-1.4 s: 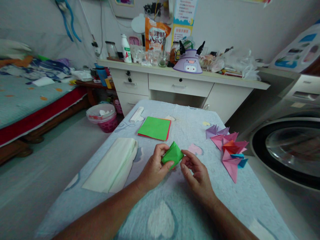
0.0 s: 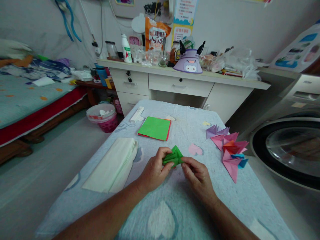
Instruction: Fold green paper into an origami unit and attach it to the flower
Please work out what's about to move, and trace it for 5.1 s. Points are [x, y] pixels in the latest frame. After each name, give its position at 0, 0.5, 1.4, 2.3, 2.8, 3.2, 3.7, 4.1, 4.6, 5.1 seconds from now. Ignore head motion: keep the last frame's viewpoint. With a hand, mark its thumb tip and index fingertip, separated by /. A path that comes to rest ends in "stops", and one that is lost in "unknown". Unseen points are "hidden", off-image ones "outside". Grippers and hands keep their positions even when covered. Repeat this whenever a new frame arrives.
green folded origami paper: [174, 157] [175, 156] [171, 150] [172, 153] [171, 158] [171, 153] [171, 157] [174, 158] [177, 164] [178, 165]
left hand: [171, 163]/[172, 155] [172, 163]/[174, 162] [173, 157]/[170, 152] [170, 164]/[173, 161] [169, 165]/[172, 155] [171, 164]/[172, 161] [170, 165]/[172, 164] [174, 166]/[177, 165] [176, 172]/[179, 172] [180, 172]/[178, 169]
right hand: [183, 165]/[178, 162] [184, 164]/[182, 158] [184, 164]/[181, 154] [181, 169]/[177, 155] [181, 170]/[174, 160] [182, 168]/[180, 155] [181, 168]/[176, 161] [181, 166]/[176, 167] [184, 162]/[181, 166] [181, 167]/[183, 170]

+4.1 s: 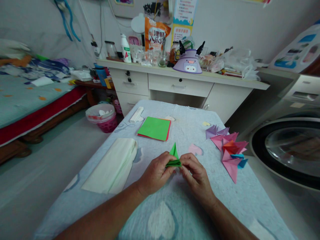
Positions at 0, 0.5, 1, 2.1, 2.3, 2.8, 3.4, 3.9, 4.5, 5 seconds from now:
green folded origami paper: [174, 158] [177, 164] [178, 165] [177, 168] [180, 167] stops
left hand: [173, 166]/[177, 165] [176, 173]/[179, 172] [180, 172]/[178, 170] [182, 176]/[177, 174] [184, 175]/[181, 172] [183, 174]/[179, 174] [182, 173]/[175, 173] [179, 165]/[172, 174] [182, 170]/[176, 173] [183, 175]/[180, 180]
right hand: [181, 167]/[176, 168] [184, 162]/[181, 166] [181, 168]/[183, 170] [181, 166]/[184, 170] [185, 162]/[187, 168] [184, 162]/[186, 170] [189, 160]/[186, 163] [180, 166]/[180, 173] [181, 164]/[182, 174] [180, 165]/[182, 171]

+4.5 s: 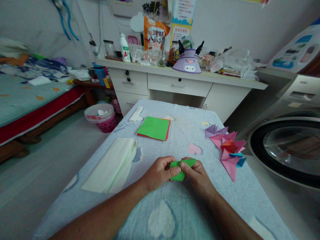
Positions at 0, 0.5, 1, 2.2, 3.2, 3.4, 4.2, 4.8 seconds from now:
green folded origami paper: [181, 168] [181, 169] [180, 166] [180, 166] [179, 158] stops
left hand: [182, 169]/[176, 173] [182, 174]/[179, 179] [181, 170]/[179, 174] [181, 175]/[179, 173] [178, 160]/[177, 154] [178, 160]/[178, 156] [177, 159]/[179, 157] [178, 162]/[179, 157]
right hand: [180, 163]/[182, 173] [179, 164]/[181, 170] [189, 157]/[190, 164] [192, 155]/[193, 162] [180, 168]/[180, 167] [179, 167]/[179, 167] [177, 170]/[179, 168] [178, 167]/[180, 166]

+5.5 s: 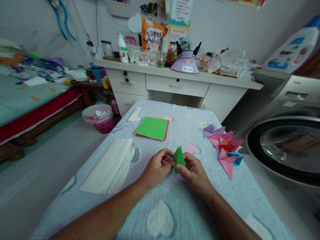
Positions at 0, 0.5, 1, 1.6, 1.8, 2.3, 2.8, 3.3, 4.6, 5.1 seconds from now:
right hand: [176, 167]/[178, 165] [176, 166]/[178, 163] [176, 166]/[178, 164] [179, 165]/[177, 166] [178, 166]/[176, 161] [179, 164]/[183, 157] [180, 164]/[182, 158] stops

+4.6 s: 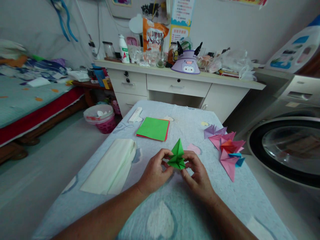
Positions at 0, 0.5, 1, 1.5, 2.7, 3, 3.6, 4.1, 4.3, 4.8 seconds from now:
green folded origami paper: [177, 157] [177, 156] [178, 157] [177, 158] [169, 167] [169, 171] [167, 175] [165, 176] [167, 175] [168, 172]
left hand: [171, 167]/[174, 158] [173, 167]/[175, 159] [172, 163]/[171, 155] [174, 160]/[172, 162] [167, 153]/[164, 150] [170, 156]/[166, 153] [169, 158]/[169, 155] [170, 159]/[169, 151] [170, 158]/[170, 152] [168, 161]/[172, 153]
right hand: [181, 168]/[181, 159] [181, 166]/[181, 160] [181, 164]/[184, 154] [180, 162]/[179, 162] [177, 173]/[174, 168] [178, 173]/[173, 167] [175, 172]/[170, 170] [172, 174]/[168, 172] [173, 172]/[168, 170] [173, 173]/[167, 168]

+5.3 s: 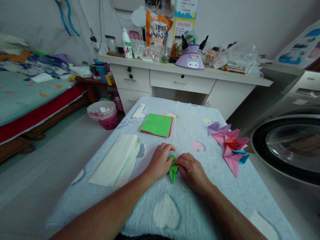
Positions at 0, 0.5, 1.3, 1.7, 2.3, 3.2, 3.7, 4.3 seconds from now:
green folded origami paper: [173, 169] [173, 168] [173, 163] [172, 164] [172, 163] [172, 164] [172, 165] [174, 162]
left hand: [171, 159]/[176, 153] [170, 163]/[172, 161] [168, 158]/[169, 157] [170, 160]/[168, 159] [167, 160]/[165, 158] [166, 159]/[168, 161] [168, 160]/[170, 161] [172, 157]/[174, 154]
right hand: [179, 165]/[173, 166] [178, 160]/[176, 162] [179, 160]/[178, 158] [180, 166]/[171, 162] [186, 168]/[175, 164] [178, 163]/[179, 162] [180, 163]/[179, 163] [182, 158]/[182, 155]

